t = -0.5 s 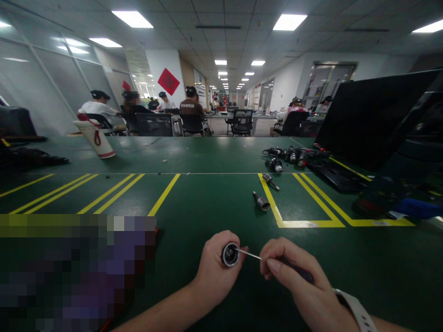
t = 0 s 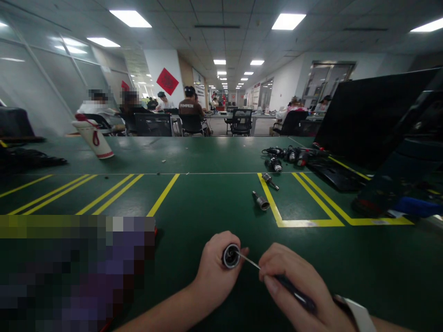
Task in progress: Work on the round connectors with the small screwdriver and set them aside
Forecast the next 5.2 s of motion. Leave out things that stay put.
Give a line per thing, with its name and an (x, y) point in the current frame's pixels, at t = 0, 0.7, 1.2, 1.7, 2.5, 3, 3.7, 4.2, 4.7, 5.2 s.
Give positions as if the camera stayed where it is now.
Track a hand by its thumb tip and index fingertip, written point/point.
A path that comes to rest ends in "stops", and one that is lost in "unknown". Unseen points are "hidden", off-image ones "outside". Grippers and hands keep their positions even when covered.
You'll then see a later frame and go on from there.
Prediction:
small purple-handled screwdriver: (276, 279) (277, 273) (276, 261) (278, 262) (282, 272) (276, 277) (285, 273) (284, 278) (287, 271) (284, 269)
round black connector with metal ring: (231, 256) (230, 254) (232, 256) (233, 259) (236, 261) (231, 256) (235, 264) (237, 267) stops
left hand: (243, 250)/(236, 261) (242, 248)/(236, 259) (244, 251)/(238, 260) (245, 253)/(239, 262) (247, 254)/(242, 263) (246, 251)/(237, 261) (247, 255)/(242, 264) (249, 257)/(245, 269) (249, 257)/(244, 267) (250, 260)/(246, 268)
right hand: (271, 279)/(262, 290) (273, 275)/(267, 288) (270, 259)/(269, 272) (272, 260)/(271, 275) (274, 266)/(276, 288) (273, 278)/(260, 287) (282, 269)/(281, 291) (276, 266)/(282, 293) (281, 259)/(285, 286) (272, 257)/(281, 285)

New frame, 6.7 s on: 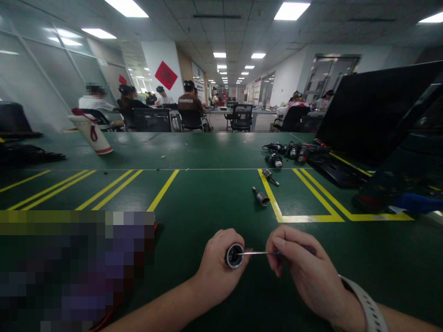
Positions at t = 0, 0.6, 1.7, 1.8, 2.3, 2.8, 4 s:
round black connector with metal ring: (235, 255) (234, 256) (237, 264) (239, 265) (237, 260) stops
left hand: (247, 250)/(241, 259) (248, 250)/(241, 260) (252, 258)/(246, 266) (253, 259)/(247, 266) (253, 257)/(246, 264) (252, 258)/(246, 266) (251, 256)/(245, 263)
right hand: (271, 240)/(272, 258) (270, 238)/(271, 256) (272, 246)/(274, 270) (272, 241)/(273, 260) (272, 236)/(273, 254) (270, 240)/(272, 261) (276, 246)/(280, 270)

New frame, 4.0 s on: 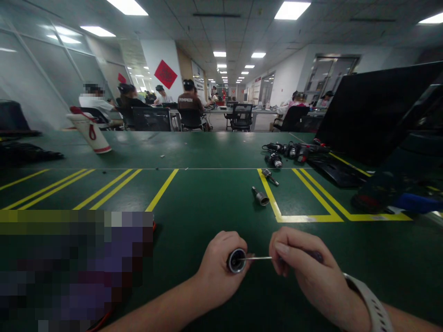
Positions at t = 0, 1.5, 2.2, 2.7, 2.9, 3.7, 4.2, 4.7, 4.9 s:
small purple-handled screwdriver: (282, 257) (274, 249) (284, 269) (287, 268) (288, 273) (294, 255) (291, 268) (294, 272) (292, 273)
round black connector with metal ring: (237, 260) (235, 258) (240, 263) (239, 261) (239, 262) (237, 267) (228, 256) (228, 268) (228, 267)
left hand: (250, 256)/(244, 263) (246, 250)/(243, 261) (247, 260)/(247, 262) (249, 259)/(247, 261) (251, 261)/(246, 261) (246, 305)/(250, 266) (246, 293)/(239, 270) (235, 302)/(237, 289) (235, 301)/(237, 282)
right hand: (275, 246)/(279, 271) (266, 234)/(268, 253) (269, 257)/(279, 287) (275, 259)/(285, 289) (278, 265)/(284, 294) (289, 241)/(291, 265) (281, 253)/(288, 284) (285, 257)/(295, 290) (284, 256)/(291, 290)

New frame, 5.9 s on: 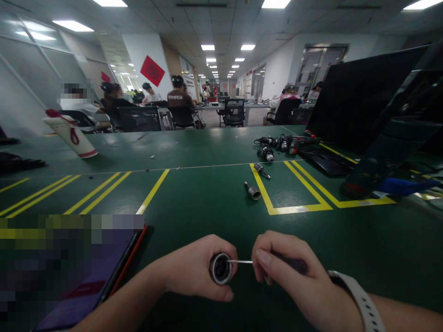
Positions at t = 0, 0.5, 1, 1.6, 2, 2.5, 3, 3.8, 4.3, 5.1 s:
small purple-handled screwdriver: (268, 264) (263, 249) (267, 255) (262, 248) (264, 243) (260, 241) (263, 280) (247, 244) (293, 205) (289, 169)
round black connector with metal ring: (220, 268) (219, 262) (220, 263) (220, 264) (223, 256) (214, 231) (202, 214) (229, 250) (271, 214) (271, 196)
left hand: (229, 310)/(229, 284) (230, 303)/(229, 280) (236, 305)/(235, 284) (237, 308)/(240, 285) (240, 293)/(242, 263) (237, 246)/(231, 232) (217, 221)/(213, 210) (250, 273)/(248, 227) (241, 247)/(229, 204) (238, 249)/(245, 232)
right hand: (255, 254)/(260, 280) (259, 234)/(260, 252) (258, 244)/(259, 265) (257, 233)/(260, 251) (264, 252)/(260, 261) (259, 252)/(250, 249) (263, 312)/(256, 300) (243, 267)/(234, 269) (281, 226)/(278, 224) (282, 178)/(278, 175)

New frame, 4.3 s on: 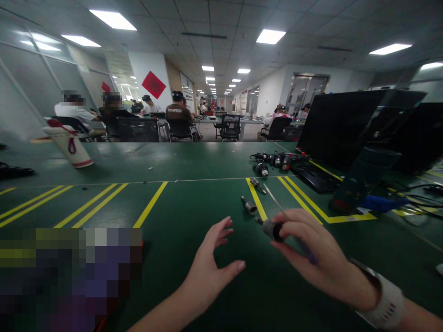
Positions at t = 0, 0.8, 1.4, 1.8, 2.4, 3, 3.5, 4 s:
small purple-handled screwdriver: (289, 221) (284, 185) (252, 176) (240, 245) (269, 264) (258, 251) (262, 269) (261, 273)
round black connector with metal ring: (271, 230) (268, 211) stops
round black connector with metal ring: (258, 185) (258, 185) (249, 178) (223, 261) (223, 262) (220, 254) (224, 259) (226, 261)
left hand: (241, 263)/(230, 219) (238, 264)/(245, 247) (233, 255)/(238, 242) (241, 270)/(244, 240) (243, 263)/(230, 267) (234, 254)/(226, 259) (233, 257)/(227, 263) (234, 258)/(229, 264)
right hand: (279, 241)/(276, 239) (278, 194)/(275, 191) (241, 179)/(242, 174) (232, 274)/(235, 263) (260, 255)/(258, 276) (248, 243)/(246, 264) (251, 261)/(252, 283) (252, 263)/(254, 288)

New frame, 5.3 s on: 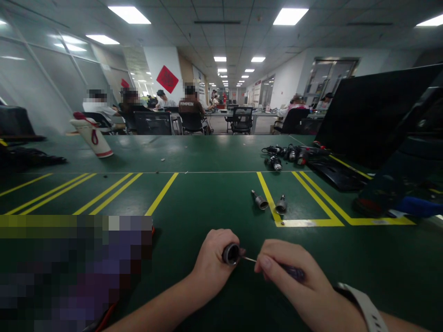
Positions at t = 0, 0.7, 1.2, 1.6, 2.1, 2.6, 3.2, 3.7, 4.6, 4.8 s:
small purple-handled screwdriver: (273, 267) (274, 259) (270, 250) (271, 255) (272, 262) (268, 251) (274, 263) (267, 250) (270, 259) (270, 260)
right hand: (260, 255)/(262, 280) (261, 248)/(262, 273) (263, 237)/(260, 260) (262, 242)/(260, 266) (259, 251)/(260, 278) (262, 238)/(261, 261) (262, 253)/(262, 279) (262, 235)/(262, 258) (264, 250)/(263, 276) (265, 253)/(261, 277)

